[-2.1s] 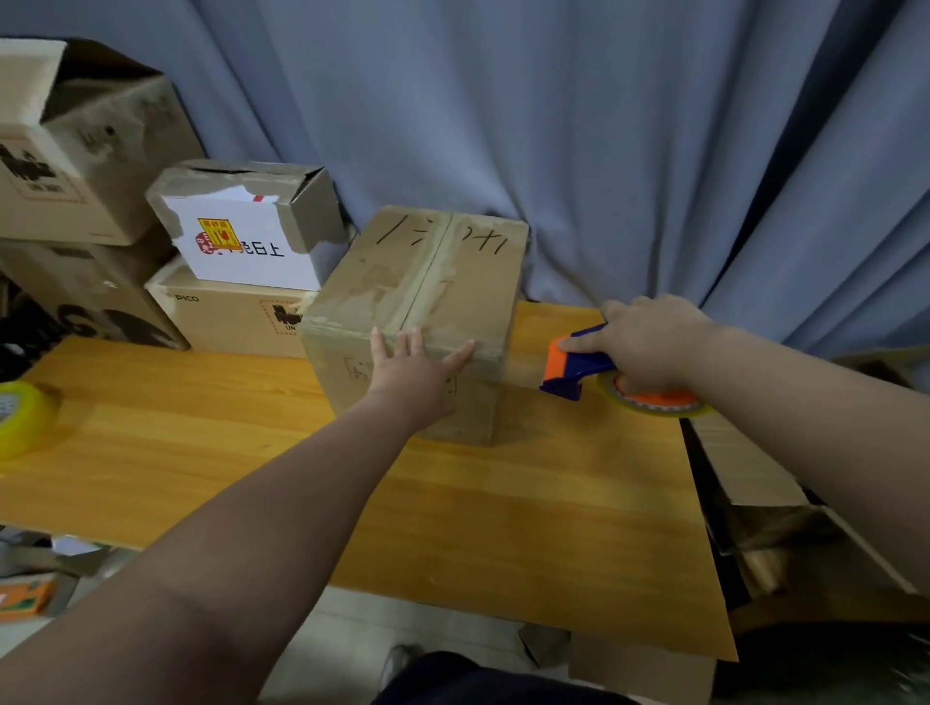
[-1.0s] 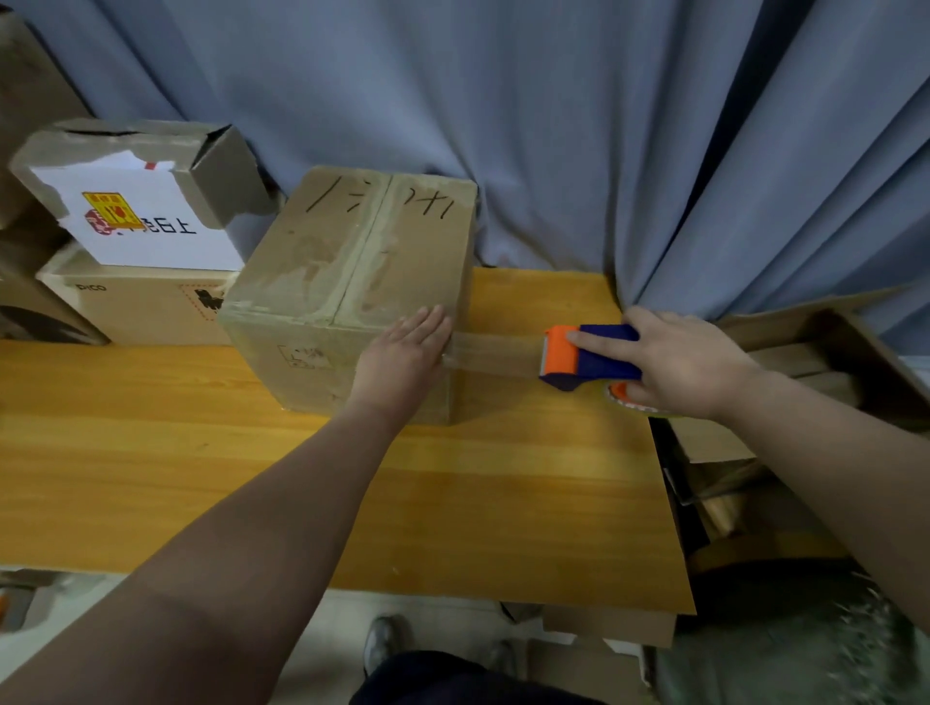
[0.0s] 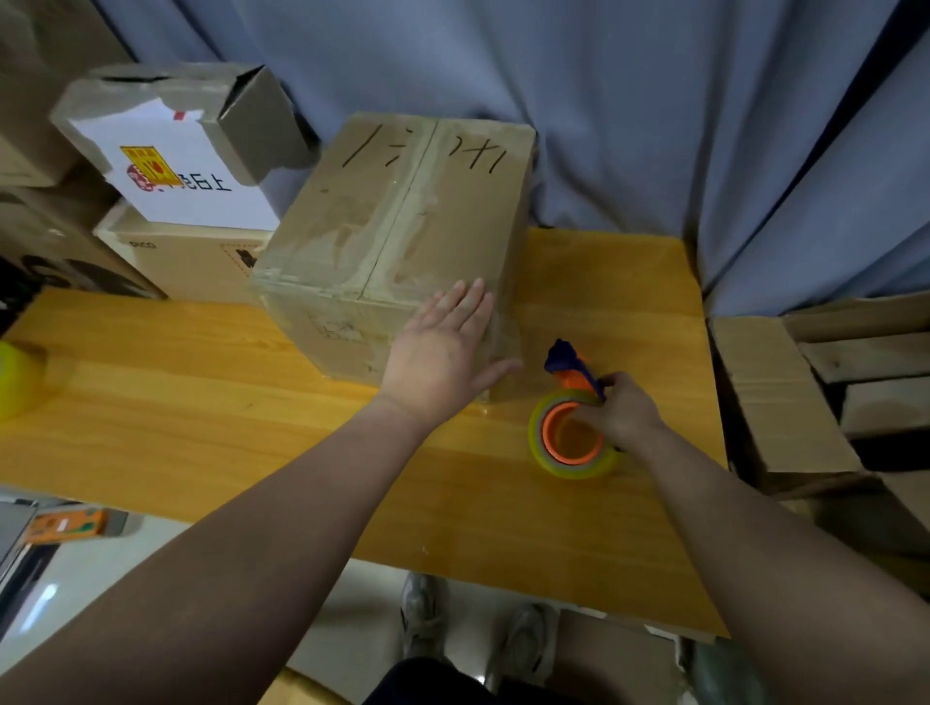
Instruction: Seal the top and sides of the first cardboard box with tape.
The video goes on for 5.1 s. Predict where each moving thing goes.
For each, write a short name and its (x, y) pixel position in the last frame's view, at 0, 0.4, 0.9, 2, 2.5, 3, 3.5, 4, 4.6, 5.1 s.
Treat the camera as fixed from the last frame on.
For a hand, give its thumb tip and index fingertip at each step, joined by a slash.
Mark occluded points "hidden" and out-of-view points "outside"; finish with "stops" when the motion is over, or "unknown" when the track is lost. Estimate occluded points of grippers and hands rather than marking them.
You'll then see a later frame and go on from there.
brown cardboard box with black handwriting: (400, 244) (399, 244) (387, 248) (375, 247) (387, 247) (386, 243) (383, 243) stops
blue and orange tape dispenser with tape roll: (573, 417) (546, 423) stops
left hand: (519, 354)/(487, 276) (523, 352)/(489, 275) (498, 367)/(491, 276) (444, 349)/(453, 280) (440, 352)/(451, 299) (441, 332)/(453, 287) (441, 315)/(438, 312) (429, 342)/(419, 306) (441, 293)/(457, 254) (459, 325)/(460, 246)
right hand: (569, 408)/(597, 386) (530, 376)/(570, 318) (527, 358)/(534, 330) (516, 370)/(521, 293) (465, 355)/(474, 270) (488, 327)/(482, 297) (480, 319)/(479, 311) (458, 333)/(459, 277) (459, 329)/(465, 264) (466, 285)/(472, 256)

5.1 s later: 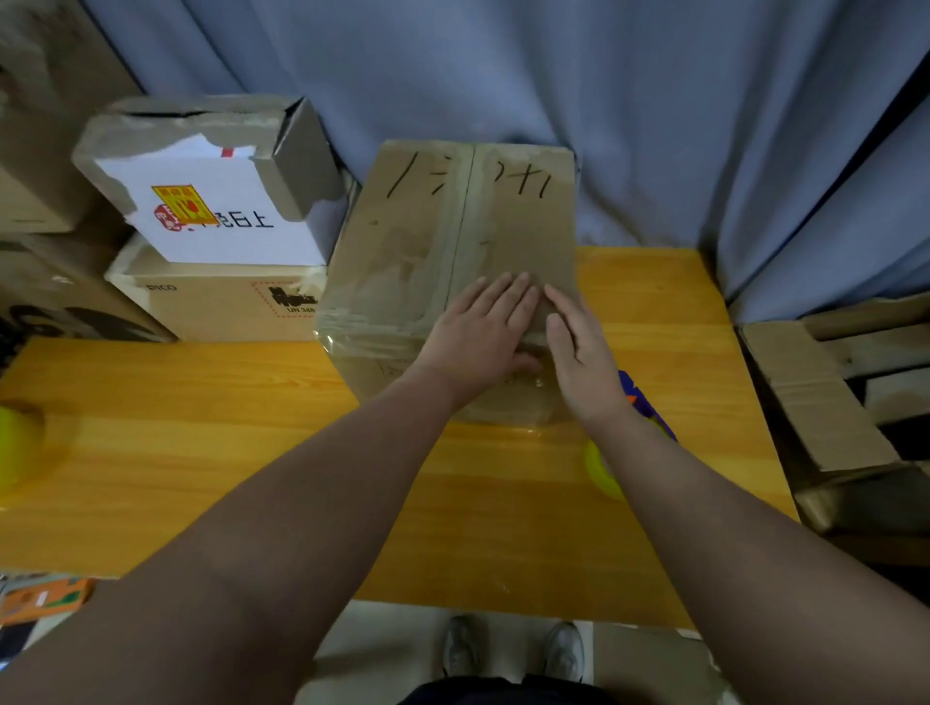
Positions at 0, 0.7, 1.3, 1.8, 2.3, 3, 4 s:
brown cardboard box with black handwriting: (453, 273) (449, 275) (455, 281) (470, 316) (497, 329) (544, 311) (518, 322)
blue and orange tape dispenser with tape roll: (625, 429) (625, 429) (625, 429) (625, 429) (635, 445) (669, 461) (669, 461)
left hand: (544, 358)/(534, 279) (451, 363)/(455, 279) (384, 332)/(379, 269) (395, 398)/(402, 328) (379, 421)/(442, 353) (619, 429)/(606, 342) (395, 408)/(453, 355)
right hand: (546, 318)/(544, 288) (458, 347)/(485, 281) (473, 341)/(494, 284) (567, 323)/(579, 288) (598, 469)/(630, 441) (652, 353)/(693, 334) (582, 319)/(632, 292)

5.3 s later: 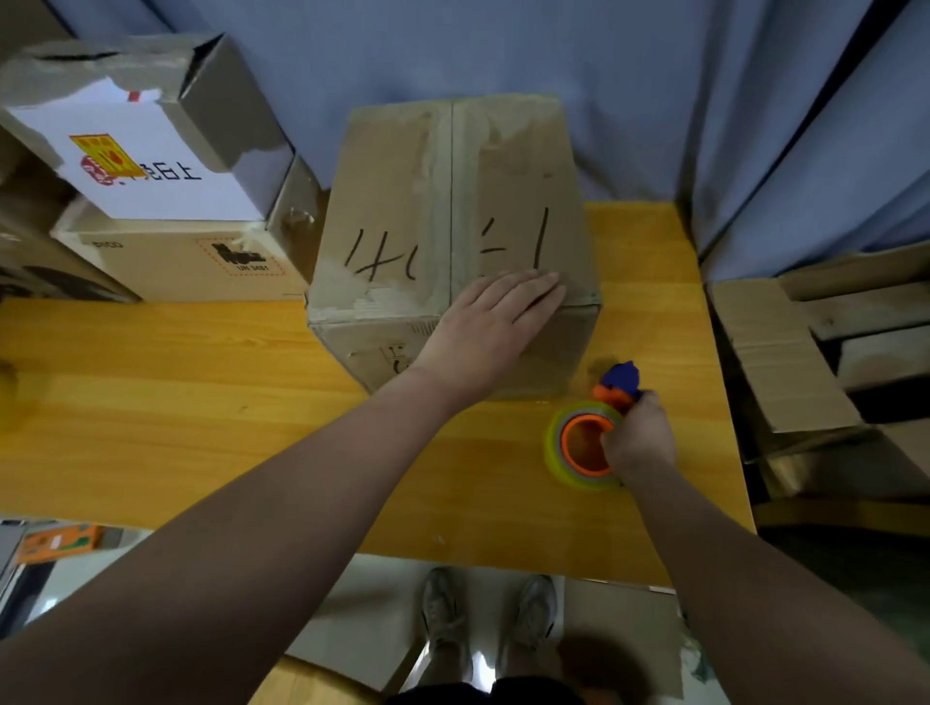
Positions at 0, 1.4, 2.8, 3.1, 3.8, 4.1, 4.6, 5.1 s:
brown cardboard box with black handwriting: (453, 244) (437, 269) stops
blue and orange tape dispenser with tape roll: (596, 432) (405, 338) (431, 312) (433, 314) (447, 317) stops
left hand: (509, 326)/(549, 285) (308, 247)/(300, 279) (248, 305)/(212, 342) (248, 309)/(212, 347) (314, 331)/(304, 362) (322, 338)/(322, 377) (293, 299)/(335, 298) (336, 359)/(332, 264)
right hand: (618, 435)/(638, 405) (366, 364)/(367, 236) (338, 325)/(321, 283) (339, 325)/(320, 288) (355, 317)/(321, 267) (359, 315)/(323, 265) (357, 313)/(324, 271) (354, 317)/(329, 281)

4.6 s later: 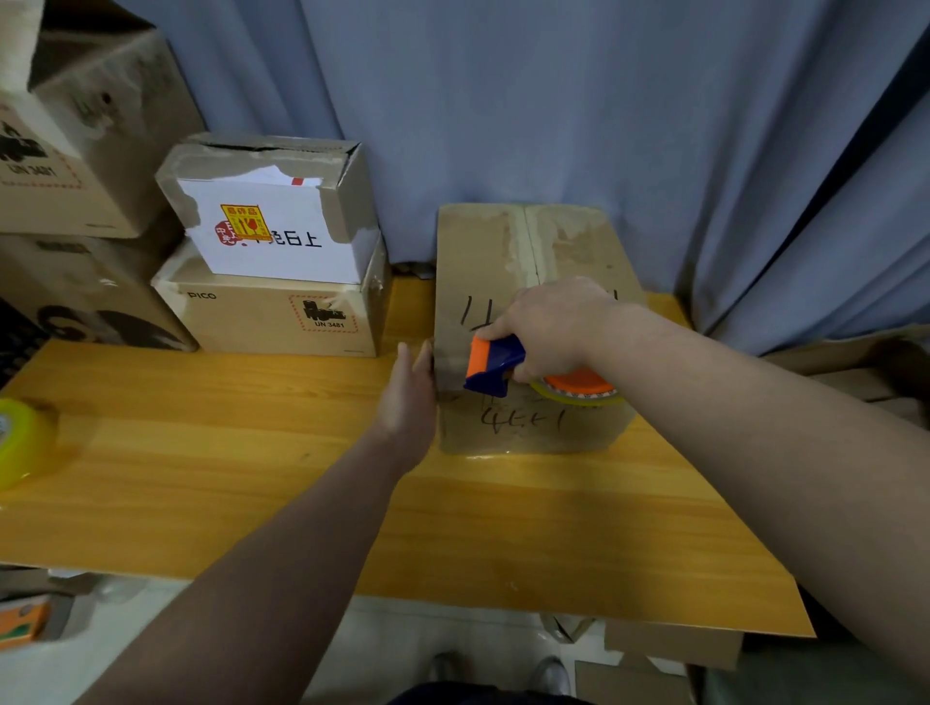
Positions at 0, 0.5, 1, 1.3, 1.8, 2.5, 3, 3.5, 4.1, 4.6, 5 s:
brown cardboard box with black handwriting: (532, 331) (534, 331) (532, 327) (533, 328) (541, 329) (552, 335) (551, 330) (528, 327) (536, 332) (532, 328) (526, 328)
blue and orange tape dispenser with tape roll: (542, 371) (543, 369) (539, 370) (544, 368) (550, 372) (630, 368) (613, 371) (574, 368) (672, 378) (677, 384) (669, 384)
left hand: (422, 346)/(440, 350) (439, 402)/(456, 321) (458, 381)/(469, 321) (455, 376)/(456, 357) (462, 406)/(456, 346) (451, 398)/(450, 333) (515, 410)/(501, 337) (492, 399)/(483, 328) (492, 407)/(470, 327) (569, 409)/(560, 336) (565, 406)/(563, 336)
right hand: (500, 358)/(465, 324) (498, 360)/(468, 332) (495, 356)/(468, 330) (498, 355)/(463, 331) (508, 377)/(475, 342) (602, 365)/(541, 329) (603, 362)/(546, 335) (559, 358)/(537, 345) (659, 373)/(609, 354) (647, 370)/(592, 335) (635, 388)/(588, 338)

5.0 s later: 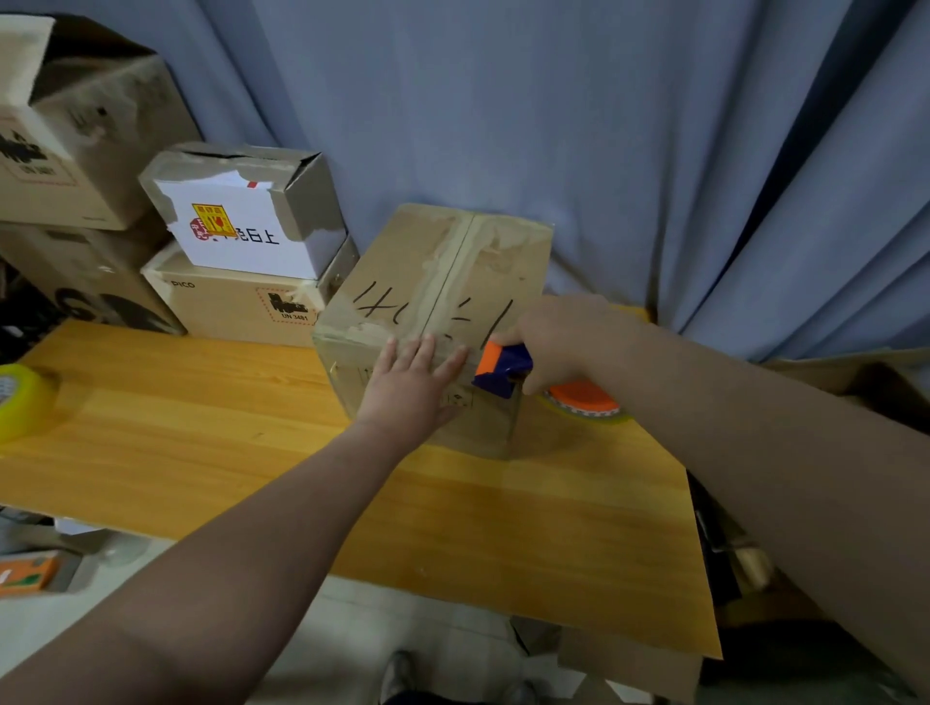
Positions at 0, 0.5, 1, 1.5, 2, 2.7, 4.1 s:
brown cardboard box with black handwriting: (436, 323) (445, 330) (448, 326) (450, 322) (452, 320) (456, 319) (445, 312)
blue and orange tape dispenser with tape roll: (552, 381) (661, 401) (667, 395) (659, 399) (685, 419) (679, 490) (553, 481)
left hand: (465, 398)/(467, 332) (484, 414)/(489, 337) (505, 399)/(511, 337) (523, 388)/(531, 334) (536, 382)/(531, 330) (540, 390)/(529, 334) (548, 405)/(531, 335)
right hand: (517, 381)/(483, 334) (614, 388)/(578, 355) (623, 397)/(584, 333) (620, 402)/(585, 338) (646, 422)/(603, 370) (640, 468)/(638, 453) (562, 411)/(562, 398)

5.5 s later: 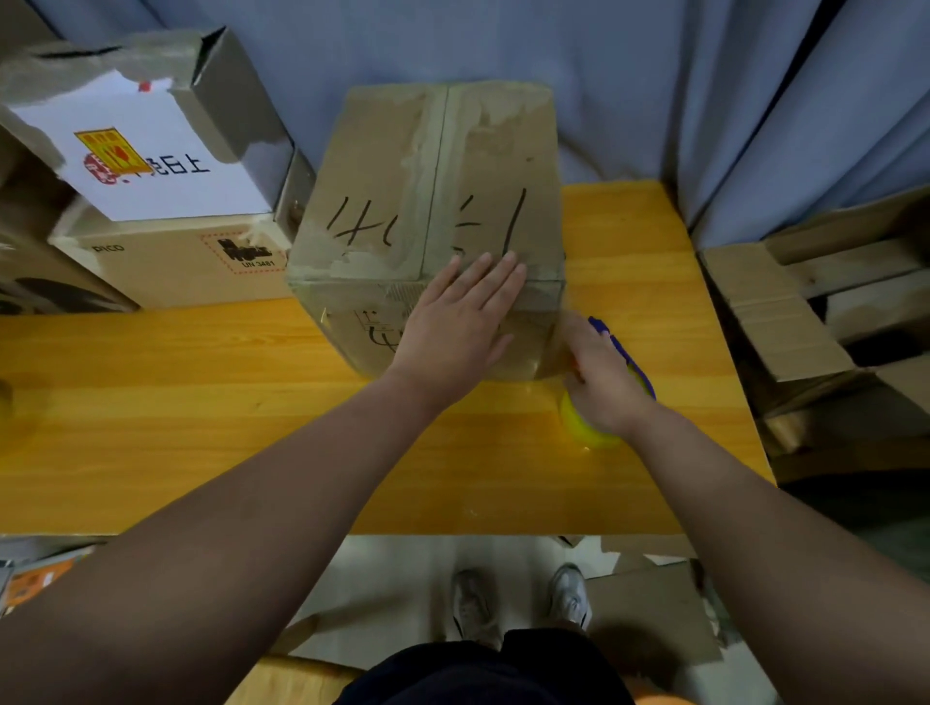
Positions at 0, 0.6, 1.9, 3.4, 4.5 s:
left hand: (513, 323)/(518, 254) (510, 319)/(511, 269) (461, 324)/(475, 265) (362, 302)/(359, 228) (342, 278)/(343, 231)
right hand: (566, 371)/(555, 302) (506, 327)/(574, 208) (539, 296)/(532, 257) (351, 290)/(378, 209) (439, 292)/(449, 201)

